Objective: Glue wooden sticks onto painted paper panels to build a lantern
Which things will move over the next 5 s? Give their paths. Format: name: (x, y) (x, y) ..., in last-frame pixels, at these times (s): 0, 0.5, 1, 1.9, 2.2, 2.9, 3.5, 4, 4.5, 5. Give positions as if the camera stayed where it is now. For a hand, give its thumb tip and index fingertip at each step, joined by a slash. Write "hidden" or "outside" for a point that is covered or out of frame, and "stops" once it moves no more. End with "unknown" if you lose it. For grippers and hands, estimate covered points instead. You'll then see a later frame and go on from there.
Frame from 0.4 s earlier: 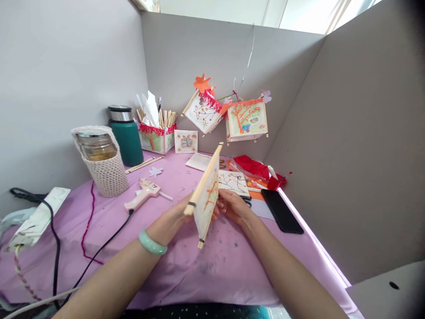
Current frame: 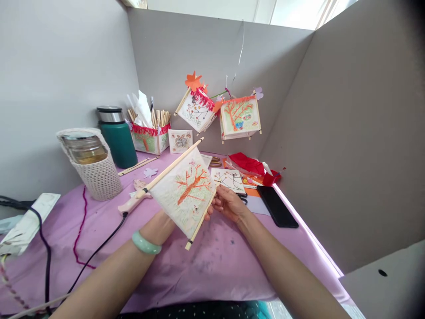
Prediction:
orange tree panel with wooden sticks: (187, 191) (185, 192) (192, 181) (201, 166) (201, 167) (203, 164) (170, 177) (190, 179) (205, 172) (220, 175)
left hand: (206, 189)/(213, 198) (195, 183)/(204, 191) (200, 182)/(201, 185) (183, 178)/(183, 177) (184, 178)/(183, 177) (197, 182)/(196, 182) (185, 177)/(194, 175) (198, 177)/(199, 177) (201, 179)/(198, 178) (184, 171)/(190, 168)
right hand: (217, 187)/(216, 194) (216, 187)/(216, 197) (214, 184)/(206, 185) (200, 199)/(202, 206) (200, 200)/(201, 207) (202, 197)/(202, 201) (199, 203)/(201, 204) (207, 198)/(205, 198) unknown

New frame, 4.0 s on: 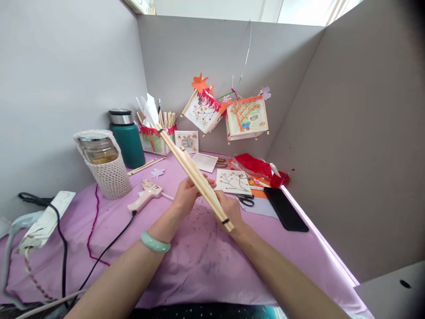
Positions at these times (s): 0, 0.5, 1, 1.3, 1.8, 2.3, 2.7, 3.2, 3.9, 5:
orange tree panel with wooden sticks: (197, 179) (212, 173) (227, 176) (225, 178) (223, 179) (225, 171) (221, 170) (218, 168) (205, 164) (206, 170)
left hand: (205, 177)/(206, 177) (207, 180)/(205, 179) (191, 171)/(197, 169) (189, 171)/(193, 168) (188, 171)/(192, 173) (197, 174)/(200, 173) (195, 173)/(198, 175) (193, 171)/(196, 173) (203, 179)/(203, 175) (209, 188)/(209, 189)

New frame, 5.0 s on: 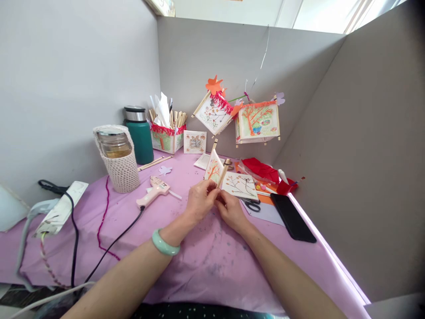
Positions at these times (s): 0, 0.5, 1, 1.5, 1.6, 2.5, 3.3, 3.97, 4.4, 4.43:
orange tree panel with wooden sticks: (215, 171) (214, 169) (215, 171) (216, 170) (216, 170) (208, 167) (209, 166) (195, 171) stops
paper panel with blossom branches: (240, 186) (240, 186) (239, 185) (243, 181) (239, 179) (233, 185) (232, 186) (229, 179) (243, 173) (244, 173)
left hand: (217, 190)/(217, 190) (216, 192)/(215, 190) (215, 195)/(215, 192) (216, 196)/(216, 195) (215, 195)/(215, 194) (207, 190)/(206, 190) stops
right hand: (216, 200)/(214, 201) (227, 194)/(224, 191) (253, 192)/(255, 192) (252, 189)/(252, 187) (251, 189)/(250, 187) (246, 197)/(246, 197) (243, 195)/(246, 199) (250, 184)/(248, 183) (260, 181)/(257, 182) (260, 181)/(256, 182)

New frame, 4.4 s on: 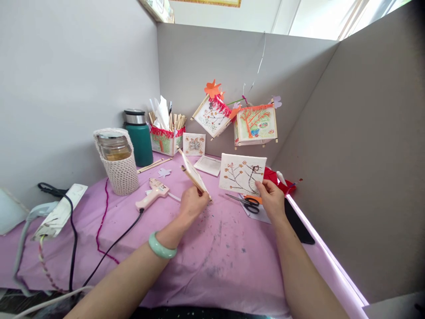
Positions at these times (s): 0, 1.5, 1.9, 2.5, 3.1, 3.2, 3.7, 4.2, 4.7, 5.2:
orange tree panel with wooden sticks: (193, 174) (209, 173) (206, 190) (215, 203) stops
paper panel with blossom branches: (242, 175) (255, 170) (254, 178) (253, 188) stops
pink hot glue gun: (155, 191) (155, 191) (155, 191) (155, 191) (156, 189) (156, 190) (173, 181) (214, 213) (219, 214) (220, 216)
left hand: (205, 193)/(204, 193) (210, 192)/(210, 191) (214, 201)/(216, 203) (202, 214)/(206, 211) (155, 201)/(147, 199) (155, 201)/(149, 198) (171, 188)/(171, 183) (224, 225)/(217, 232) (229, 226)/(218, 235) (230, 227)/(217, 237)
right hand: (258, 183)/(255, 183) (263, 183)/(264, 191) unknown

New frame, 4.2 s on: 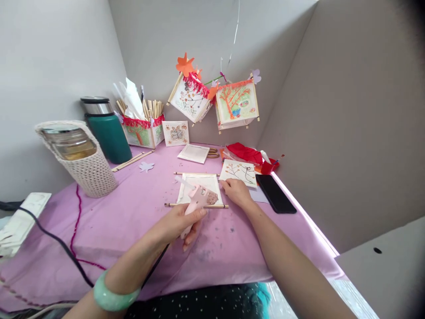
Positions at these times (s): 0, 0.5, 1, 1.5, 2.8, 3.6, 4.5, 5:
pink hot glue gun: (199, 200) (206, 201) (207, 202) (206, 203) (191, 202) (188, 202) (174, 204) (180, 204)
left hand: (209, 211)/(203, 219) (215, 211)/(205, 222) (216, 212)/(204, 224) (215, 213)/(201, 226) (200, 214)/(187, 226) (199, 215)/(184, 228) (184, 216)/(169, 231) (189, 215)/(175, 228)

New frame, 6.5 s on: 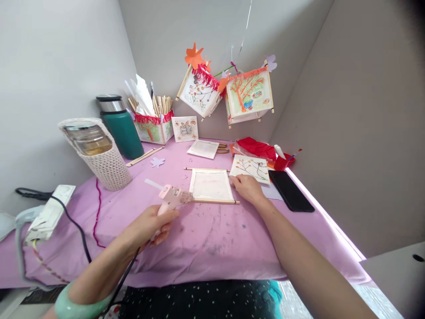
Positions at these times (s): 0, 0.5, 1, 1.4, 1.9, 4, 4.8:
orange tree panel with wooden sticks: (212, 185) (211, 185) (211, 186) (211, 186) (211, 185) (212, 188) (210, 199)
paper panel with blossom branches: (250, 168) (250, 168) (250, 168) (250, 168) (250, 168) hidden (213, 174)
pink hot glue gun: (173, 198) (170, 197) (167, 197) (167, 198) (168, 199) (148, 180) (148, 180)
left hand: (182, 211)/(167, 223) (177, 211)/(162, 224) (176, 209)/(160, 224) (175, 211)/(161, 224) (176, 214)/(160, 227) (214, 164)/(211, 162) (191, 187)/(179, 193)

